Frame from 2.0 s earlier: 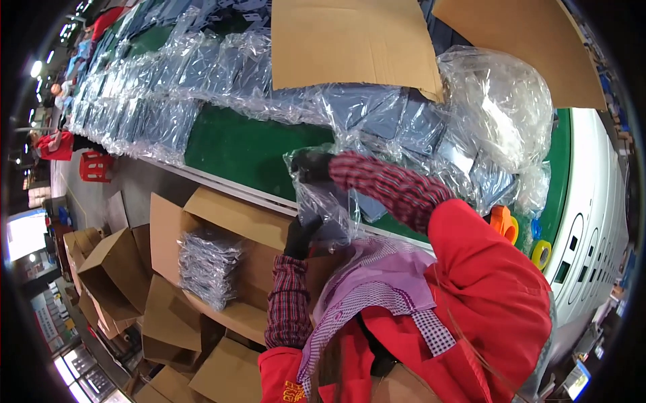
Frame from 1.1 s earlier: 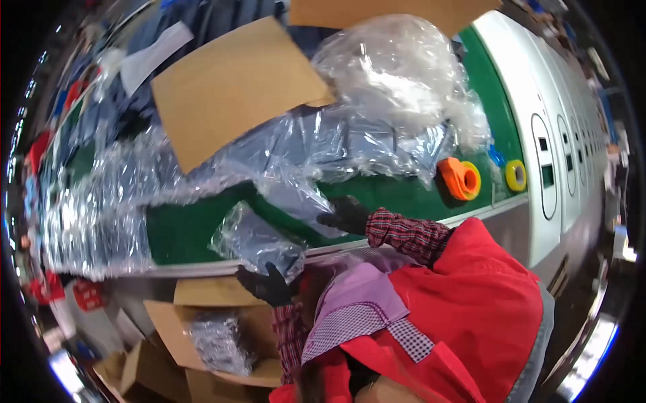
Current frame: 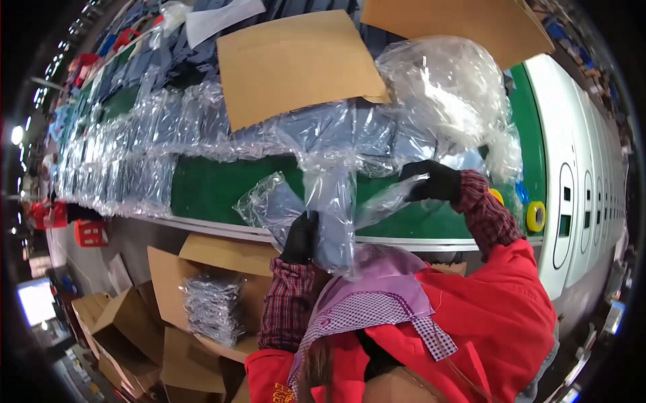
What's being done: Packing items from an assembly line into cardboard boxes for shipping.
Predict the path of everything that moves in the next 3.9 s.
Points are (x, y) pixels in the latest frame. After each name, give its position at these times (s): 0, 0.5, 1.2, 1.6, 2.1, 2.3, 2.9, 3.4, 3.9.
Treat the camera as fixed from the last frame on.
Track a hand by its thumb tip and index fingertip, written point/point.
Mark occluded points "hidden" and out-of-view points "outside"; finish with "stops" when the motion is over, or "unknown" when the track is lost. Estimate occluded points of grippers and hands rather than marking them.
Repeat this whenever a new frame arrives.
bundle of bagged grey-blue panels: (273, 205) (273, 205) (273, 205) (273, 205) (292, 214) (292, 213) (225, 265) (208, 262) (211, 264)
grey-blue panel in clear bag: (331, 214) (311, 225) (311, 216) (319, 218) hidden hidden hidden hidden hidden
grey-blue panel in clear bag: (389, 199) (353, 215) (324, 215) hidden hidden hidden hidden hidden hidden
left hand: (311, 206)/(308, 203) (297, 219)/(291, 208) (300, 225)/(311, 212) (325, 232)/(326, 236) (277, 230)/(273, 231) (279, 231)/(277, 233) (241, 281)/(241, 282) (233, 292)/(219, 297) (234, 274)/(215, 270)
right hand: (408, 194)/(402, 186) (362, 184)/(348, 181) (329, 185)/(321, 176) (333, 177)/(330, 174) (311, 210)/(317, 201) (311, 210)/(318, 201) (241, 274)/(226, 250) (222, 260)/(212, 241) (241, 270)/(234, 254)

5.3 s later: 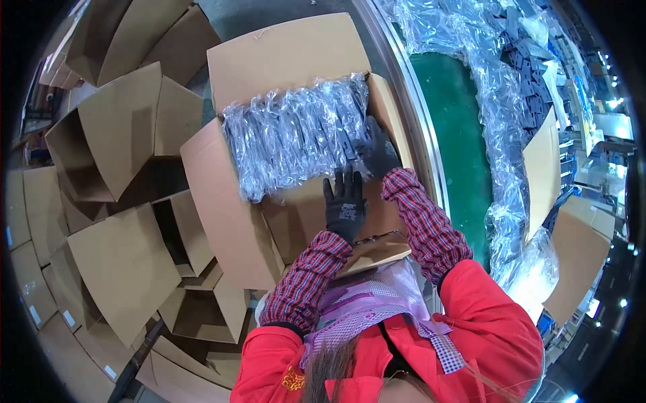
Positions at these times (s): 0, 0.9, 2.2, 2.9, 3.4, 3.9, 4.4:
left hand: (363, 200)/(356, 171) (343, 199)/(332, 179) (346, 200)/(331, 178) (344, 198)/(323, 176) (319, 197)/(301, 181) (289, 193)/(263, 179) (295, 197)/(266, 184)
right hand: (352, 147)/(367, 118) (325, 153)/(356, 113) (307, 157)/(336, 111) (298, 159)/(293, 134) (301, 170)/(290, 165) (297, 169)/(284, 163) (288, 171)/(273, 167)

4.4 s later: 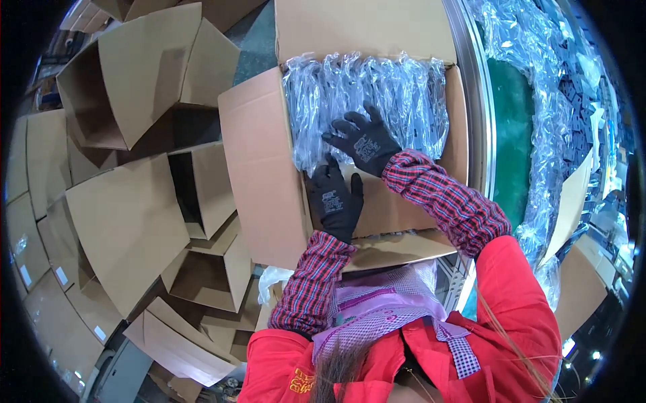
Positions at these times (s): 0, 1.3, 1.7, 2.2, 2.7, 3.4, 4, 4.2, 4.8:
bundle of bagged grey-blue panels: (426, 104) (426, 104) (426, 104) (426, 104) (426, 104) (419, 105) (414, 111) (408, 113) hidden
left hand: (350, 176)/(323, 155) (359, 181)/(331, 163) (349, 180)/(320, 162) (342, 176)/(308, 161) (341, 177)/(304, 156) (404, 145)/(398, 115) (413, 115)/(417, 88) (416, 105)/(420, 78) (428, 131)/(438, 108)
right hand: (348, 146)/(331, 138) (344, 146)/(326, 134) (335, 155)/(317, 144) (327, 153)/(310, 141) (435, 145)/(456, 132) (413, 135)/(402, 127) (407, 133)/(404, 121) (401, 137)/(408, 128) (451, 222)/(454, 211)

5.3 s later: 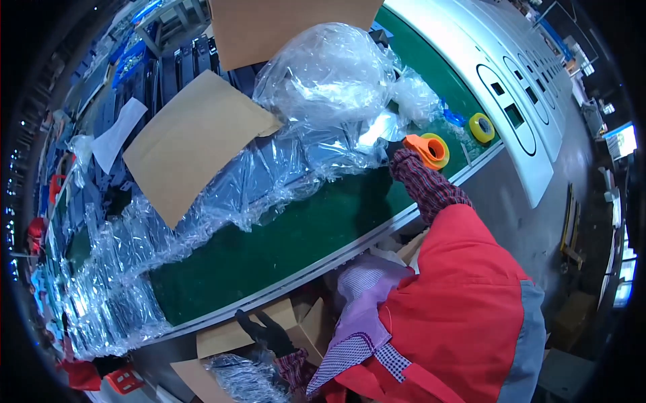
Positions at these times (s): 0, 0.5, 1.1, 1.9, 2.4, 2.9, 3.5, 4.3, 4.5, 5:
bagged grey-blue plastic panels: (382, 131) (376, 130) (377, 128) (375, 130) (371, 132) (368, 135) (370, 131) (356, 203) (280, 235) (270, 252)
left hand: (258, 315)/(241, 315) (266, 300)/(247, 299) (272, 301)/(253, 300) (278, 300)/(260, 301) (282, 295)/(263, 294) (281, 298)/(262, 298) (280, 304)/(262, 303) (297, 264)/(282, 256) (291, 249)/(291, 240) (271, 252)/(260, 252)
right hand: (368, 136)/(368, 132) (381, 142)/(376, 145) (378, 119)/(379, 118) (373, 104)/(368, 101) (363, 108)/(362, 107) (360, 110)/(358, 115) (367, 115)/(363, 120) (382, 216)/(383, 207) (330, 249)/(321, 236) (312, 255)/(303, 245)

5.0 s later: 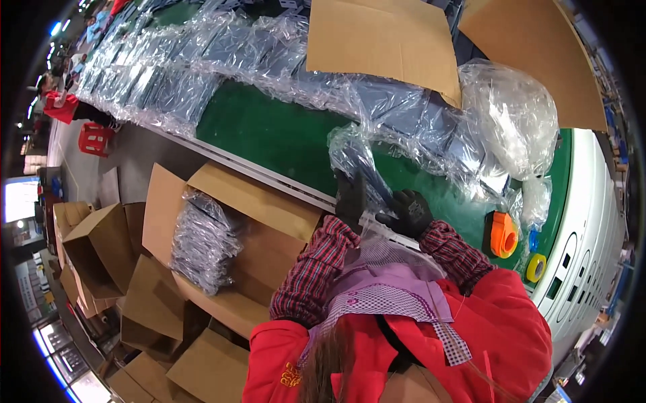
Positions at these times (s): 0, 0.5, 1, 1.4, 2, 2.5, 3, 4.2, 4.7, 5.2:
bagged grey-blue plastic panels: (361, 173) (361, 177) (356, 169) (256, 214) (217, 198) (221, 197) (229, 201) (282, 252) (260, 260) (235, 202)
left hand: (360, 174)/(347, 163) (352, 159)/(327, 145) (333, 152)/(324, 150) (237, 208)/(232, 200) (220, 209)/(223, 205) (235, 217)/(215, 207) (234, 213)/(214, 203) (264, 263)/(266, 252) (265, 268)/(265, 257) (249, 223)/(244, 212)
right hand: (384, 211)/(387, 197) (383, 211)/(383, 197) (382, 209)/(377, 186) (295, 239)/(278, 217) (237, 214)/(234, 200) (245, 220)/(237, 205) (244, 209)/(246, 203) (256, 224)/(262, 218) (243, 241)/(231, 225) (259, 230)/(258, 211)

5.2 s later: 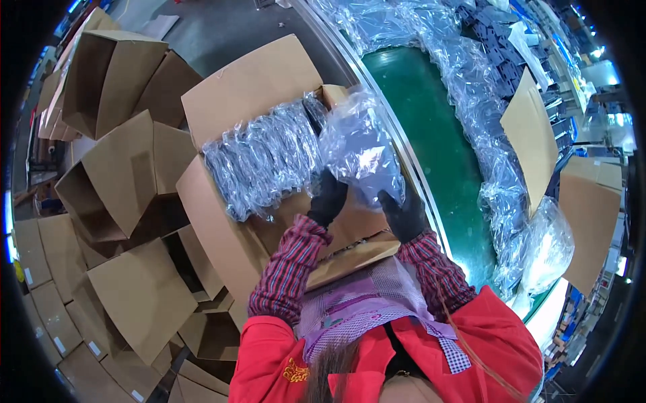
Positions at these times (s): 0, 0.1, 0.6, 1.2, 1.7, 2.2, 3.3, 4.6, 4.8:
bagged grey-blue plastic panels: (361, 149) (359, 139) (325, 123) (324, 114) (332, 128) (318, 135) (305, 119) stops
left hand: (350, 178)/(345, 162) (352, 169)/(344, 153) (339, 165)/(333, 143) (338, 154)/(341, 131) (344, 191)/(330, 167) (350, 209)/(333, 183) (362, 199)/(340, 176) stops
right hand: (377, 196)/(388, 179) (378, 184)/(392, 169) (347, 168)/(361, 156) (339, 158)/(350, 150) (340, 167)/(348, 152) (339, 169)/(337, 149) (361, 156)/(350, 144) (343, 168)/(326, 162) (335, 170)/(316, 166)

